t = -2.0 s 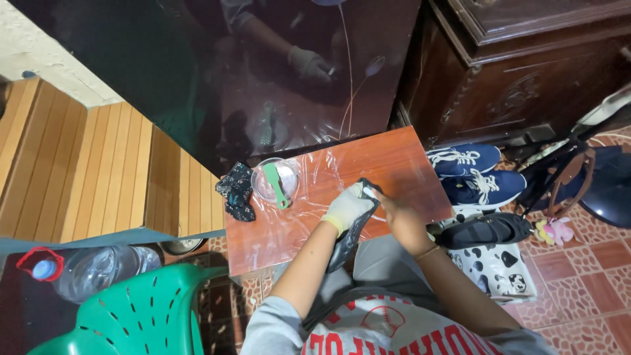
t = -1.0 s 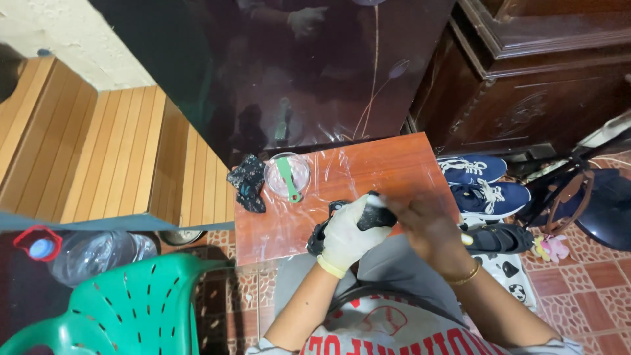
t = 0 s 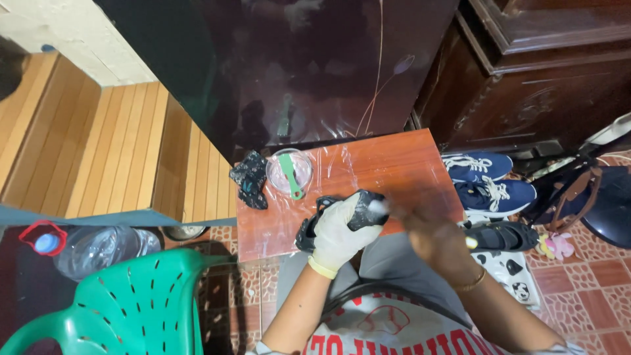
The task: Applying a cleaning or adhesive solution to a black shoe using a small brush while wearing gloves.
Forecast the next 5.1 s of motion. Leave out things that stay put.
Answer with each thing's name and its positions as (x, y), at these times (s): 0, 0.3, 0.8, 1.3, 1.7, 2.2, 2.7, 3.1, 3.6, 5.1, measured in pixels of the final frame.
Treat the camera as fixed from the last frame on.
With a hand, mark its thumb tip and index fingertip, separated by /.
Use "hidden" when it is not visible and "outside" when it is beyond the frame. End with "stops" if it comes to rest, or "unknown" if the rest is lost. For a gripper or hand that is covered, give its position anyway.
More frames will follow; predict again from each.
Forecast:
black buckle-strap shoe: (350, 215) (346, 214) (346, 210) (353, 209) (335, 214) (317, 236) (328, 234) (346, 214) (361, 220) (355, 186)
white and yellow toothbrush: (419, 224) (420, 219) (402, 224) (385, 232) (382, 234) (342, 170) (346, 173) (386, 223) (402, 216) (381, 232)
left hand: (385, 228)/(380, 205) (380, 227)/(372, 201) (363, 224)/(357, 207) (343, 213)/(345, 186) (323, 212)/(322, 191) (309, 250)/(299, 224) (330, 243)/(322, 216) (333, 207)/(338, 197) (352, 209)/(358, 201) (341, 227)/(334, 220)
right hand: (406, 222)/(388, 213) (408, 217)/(387, 207) (393, 223)/(375, 215) (377, 228)/(356, 224) (371, 231)/(359, 228) (348, 170)/(340, 171) (346, 177)/(344, 172) (375, 219)/(380, 225) (387, 219)/(393, 224) (371, 234)/(360, 216)

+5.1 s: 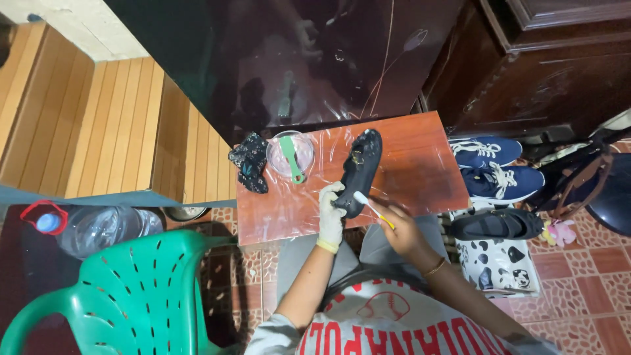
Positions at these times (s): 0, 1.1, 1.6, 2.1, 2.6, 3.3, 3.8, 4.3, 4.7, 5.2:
white and yellow toothbrush: (385, 220) (379, 216) (389, 205) (327, 157) (334, 153) (389, 210) (392, 210) (396, 210) (406, 209) (406, 205)
left hand: (344, 214)/(338, 207) (355, 214)/(349, 204) (355, 216)/(350, 206) (355, 217)/(357, 205) (354, 211)/(354, 205) (337, 182)/(343, 189) (334, 175)/(344, 188) (329, 172)/(341, 185) (335, 182)/(346, 195) (337, 190)/(347, 201)
right hand: (374, 222)/(364, 204) (373, 219)/(360, 205) (376, 208)/(369, 200) (322, 160)/(314, 157) (330, 158)/(317, 146) (378, 215)/(369, 200) (379, 216)/(366, 201) (392, 218)/(379, 207) (395, 218)/(386, 207) (392, 212)/(387, 200)

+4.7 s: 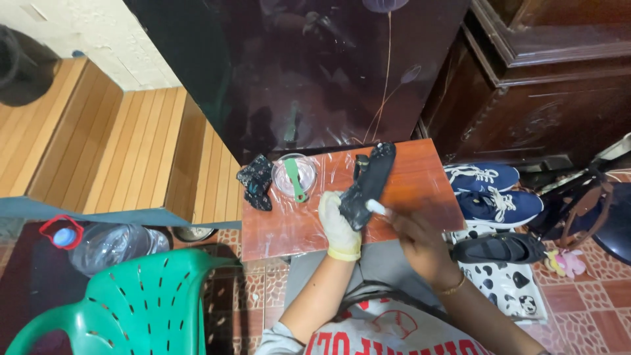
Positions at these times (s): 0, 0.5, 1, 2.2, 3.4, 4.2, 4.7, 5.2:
black buckle-strap shoe: (369, 185) (372, 191) (378, 195) stops
white and yellow toothbrush: (404, 223) (405, 220) (387, 238) (389, 238) (389, 224) (389, 229) (393, 225) (346, 175)
left hand: (337, 195)/(347, 207) (338, 204)/(349, 215) (347, 204)/(348, 207) (353, 211)/(347, 215) (356, 210)/(350, 216) (349, 206)/(351, 212) (347, 207)/(350, 216) (354, 204)/(354, 213)
right hand: (394, 232)/(386, 221) (391, 227)/(386, 215) (384, 243)/(374, 222) (387, 240)/(369, 228) (380, 226)/(378, 218) (384, 232)/(385, 229) (385, 226)/(388, 223) (349, 178)/(340, 174)

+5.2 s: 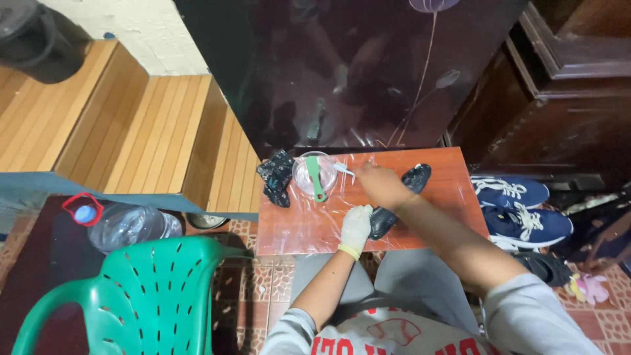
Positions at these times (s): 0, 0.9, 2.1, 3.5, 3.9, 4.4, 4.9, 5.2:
black buckle-strap shoe: (398, 201) (399, 198) (388, 154) (393, 203) (391, 204) (392, 204) (390, 204) (398, 201)
white and yellow toothbrush: (365, 177) (358, 167) (406, 201) (420, 230) (415, 229) (412, 239) (431, 212) (445, 203)
left hand: (370, 207)/(370, 216) (374, 207)/(372, 214) (360, 191)/(362, 189) (368, 209)/(366, 216) (367, 210)/(363, 216) (367, 209)/(361, 219) (368, 210)/(362, 219) (381, 210)/(369, 205)
right hand: (368, 181)/(359, 176) (352, 166)/(352, 166) (391, 224)/(369, 181) (415, 233)/(411, 222) (410, 234)/(407, 225) (405, 242)/(399, 232) (428, 218)/(425, 210) (438, 204)/(440, 198)

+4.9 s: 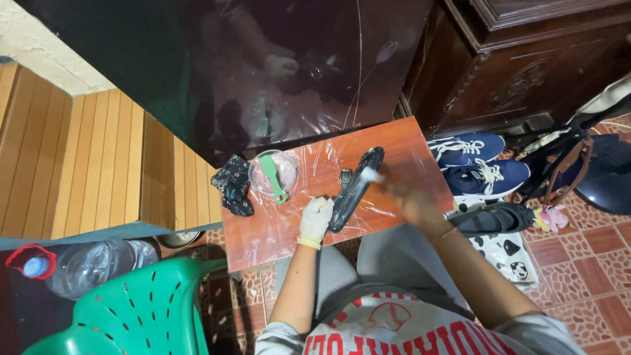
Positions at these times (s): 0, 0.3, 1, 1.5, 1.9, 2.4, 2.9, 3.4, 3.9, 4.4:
black buckle-strap shoe: (356, 189) (360, 188) (368, 186) (371, 192) (369, 195) (367, 194) (359, 188) (361, 188) (371, 190) (367, 194)
white and yellow toothbrush: (396, 190) (408, 178) (403, 197) (408, 200) (408, 198) (410, 203) (410, 206) (398, 207) (398, 220) (405, 200)
left hand: (335, 199)/(330, 211) (344, 202)/(332, 197) (361, 215)/(354, 194) (367, 191)/(382, 170) (365, 200)/(380, 181) (375, 204)/(378, 191) (363, 212)/(351, 188) (345, 193)/(353, 189) (343, 175)/(363, 178) (351, 179)/(366, 177)
right hand: (394, 198)/(390, 189) (401, 181)/(402, 174) (400, 199)/(404, 194) (398, 197)/(405, 200) (399, 199)/(405, 204) (402, 202)/(406, 207) (404, 209)/(399, 193) (390, 211)/(382, 195) (397, 223)/(381, 209) (405, 205)/(381, 193)

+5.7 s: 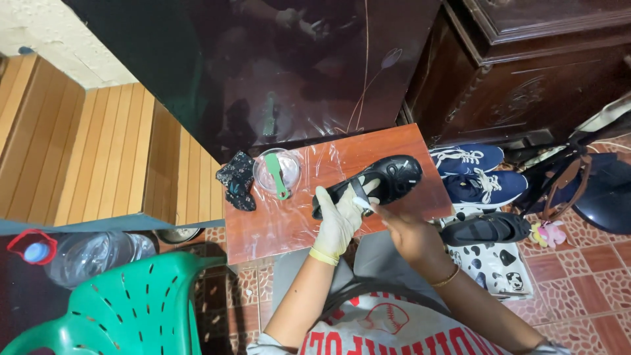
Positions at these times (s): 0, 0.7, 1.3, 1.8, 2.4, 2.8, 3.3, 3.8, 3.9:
black buckle-strap shoe: (370, 185) (362, 183) (357, 175) (351, 178) (349, 177) (353, 179) (348, 183) (361, 189) (364, 188)
left hand: (319, 183)/(360, 176) (305, 191)/(352, 173) (314, 189)/(340, 171) (331, 190)/(334, 172) (327, 190)/(335, 175) (331, 190)/(341, 176) (329, 192)/(334, 182) (370, 201)/(368, 195) (375, 203)/(369, 195)
right hand: (386, 225)/(377, 209) (385, 220)/(376, 205) (385, 214)/(381, 199) (378, 217)/(374, 208) (377, 216)/(370, 200) (376, 223)/(370, 208) (371, 223)/(364, 206) (388, 227)/(386, 215) (390, 229)/(385, 217)

